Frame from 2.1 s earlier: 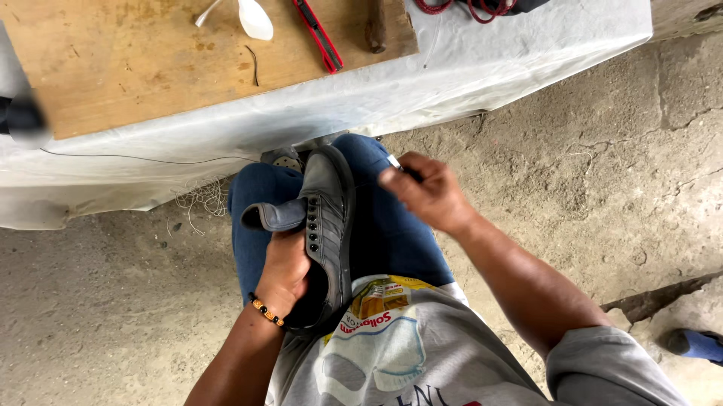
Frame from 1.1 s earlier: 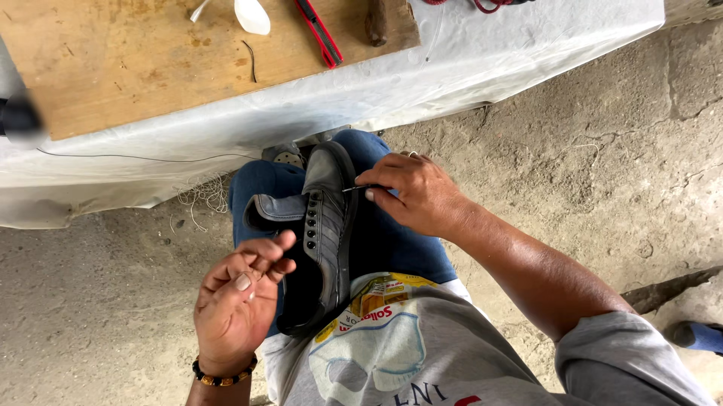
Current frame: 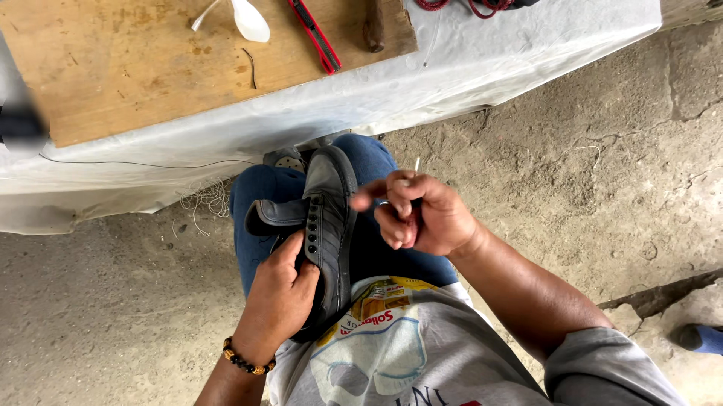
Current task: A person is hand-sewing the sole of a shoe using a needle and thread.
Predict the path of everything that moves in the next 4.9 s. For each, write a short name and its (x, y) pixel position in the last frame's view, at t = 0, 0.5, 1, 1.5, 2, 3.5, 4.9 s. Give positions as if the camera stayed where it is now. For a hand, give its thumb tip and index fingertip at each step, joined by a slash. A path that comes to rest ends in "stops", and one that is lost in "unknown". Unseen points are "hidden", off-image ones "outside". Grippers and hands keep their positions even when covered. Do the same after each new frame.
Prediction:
stitching awl with dark handle: (413, 187) (372, 192) (403, 174) (377, 205) (375, 204) (365, 199) (355, 188)
left hand: (306, 263)/(325, 237) (304, 259)/(282, 293) (300, 250)/(305, 237) (340, 235)/(335, 212) (342, 238)/(335, 208) (315, 224)/(307, 201) (280, 280)/(291, 282)
right hand: (403, 192)/(409, 210) (340, 209)/(379, 203) (370, 187)/(376, 159) (376, 215)/(360, 195) (375, 204)/(356, 194) (359, 200)/(352, 197) (353, 189)/(369, 189)

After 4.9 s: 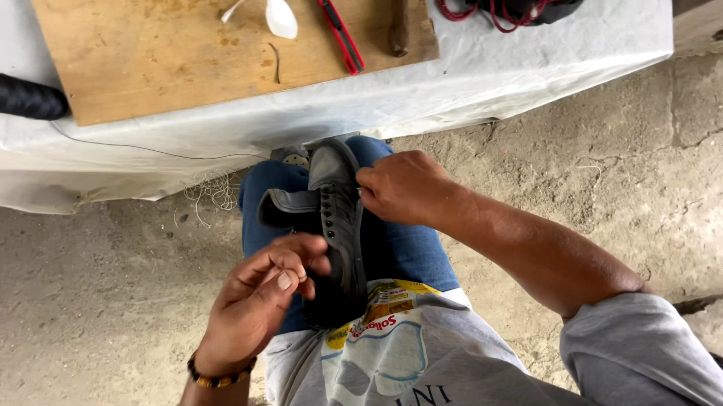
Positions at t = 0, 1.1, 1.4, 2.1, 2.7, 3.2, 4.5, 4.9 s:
stitching awl with dark handle: (364, 189) (389, 173) (398, 164) (376, 188) (380, 181) (430, 182) (381, 187) (375, 188)
black sewing thread: hidden hidden hidden (281, 272) (358, 197) (395, 172) hidden hidden
left hand: (290, 274)/(301, 277) (335, 210)/(339, 205) (333, 217)/(339, 215) (247, 301)/(240, 306) (302, 255)/(295, 242) (335, 225)/(332, 207) (262, 257)/(266, 295) (324, 251)/(324, 252)
right hand: (362, 190)/(377, 191) (357, 187)/(397, 174) (393, 160)/(392, 172) (350, 204)/(370, 189) (384, 185)/(372, 175) (432, 169)/(415, 170) (352, 200)/(376, 192) (347, 202)/(375, 195)

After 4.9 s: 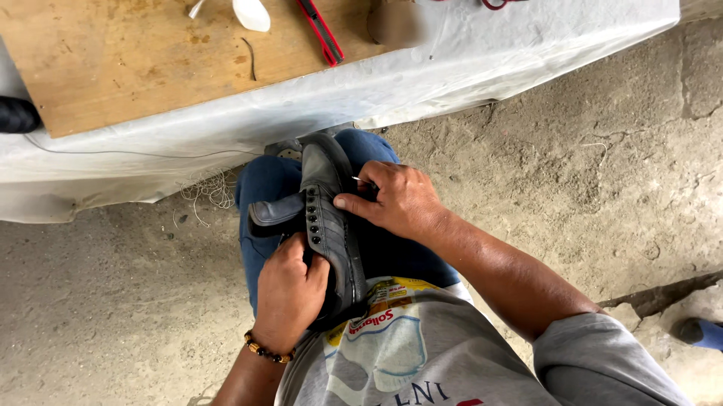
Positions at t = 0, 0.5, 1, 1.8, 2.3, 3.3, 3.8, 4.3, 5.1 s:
stitching awl with dark handle: (367, 184) (417, 159) (375, 193) (355, 186) (355, 185) (354, 185) (357, 182) (354, 187) (379, 167)
left hand: (317, 251)/(317, 251) (314, 224)/(332, 232) (346, 222)/(333, 210) (344, 222)/(339, 216) (342, 222)/(335, 216) (335, 223)/(334, 214) (260, 277)/(260, 267) (322, 236)/(329, 226) (331, 207)/(334, 217)
right hand: (338, 200)/(367, 190) (386, 164)/(390, 148) (374, 198)/(356, 179) (360, 186)/(346, 187) (350, 187)/(341, 179) (351, 186)/(346, 184) (354, 190)/(364, 177) (349, 182)/(359, 177) (352, 192)/(388, 167)

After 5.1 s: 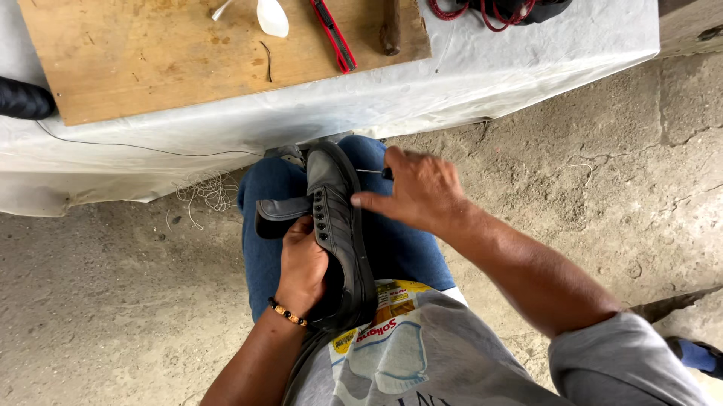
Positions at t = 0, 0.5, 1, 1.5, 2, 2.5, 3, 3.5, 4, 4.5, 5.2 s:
stitching awl with dark handle: (384, 173) (402, 175) (370, 192) (375, 181) (380, 186) (374, 211) (376, 190) (378, 194) (379, 191) (370, 193) (370, 192)
black sewing thread: hidden hidden (247, 230) (352, 194) (353, 199) (346, 209) (349, 196) (351, 201) hidden hidden hidden
left hand: (334, 211)/(337, 221) (329, 216)/(334, 219) (212, 242)/(213, 258) (308, 234)/(303, 228) (298, 225)/(305, 200) (305, 238)/(308, 230) (309, 244)/(309, 234) (299, 251)/(293, 255) (320, 255)/(325, 225) (325, 252)/(329, 226) (312, 280)/(292, 314)
right hand: (357, 195)/(392, 173) (375, 189)/(386, 180) (345, 209)/(366, 192) (371, 185)/(369, 174) (377, 189)/(369, 181) (369, 221)/(362, 205) (374, 191)/(366, 179) (378, 199)/(369, 194) (366, 195)/(375, 196) (349, 207)/(366, 181) (345, 210)/(379, 205)

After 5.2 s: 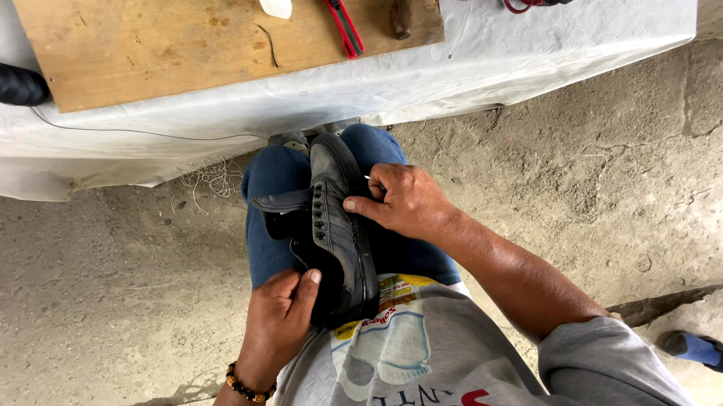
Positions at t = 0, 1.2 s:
left hand: (314, 274)/(294, 308) (352, 220)/(346, 203)
right hand: (348, 202)/(384, 198) (380, 194)/(368, 188)

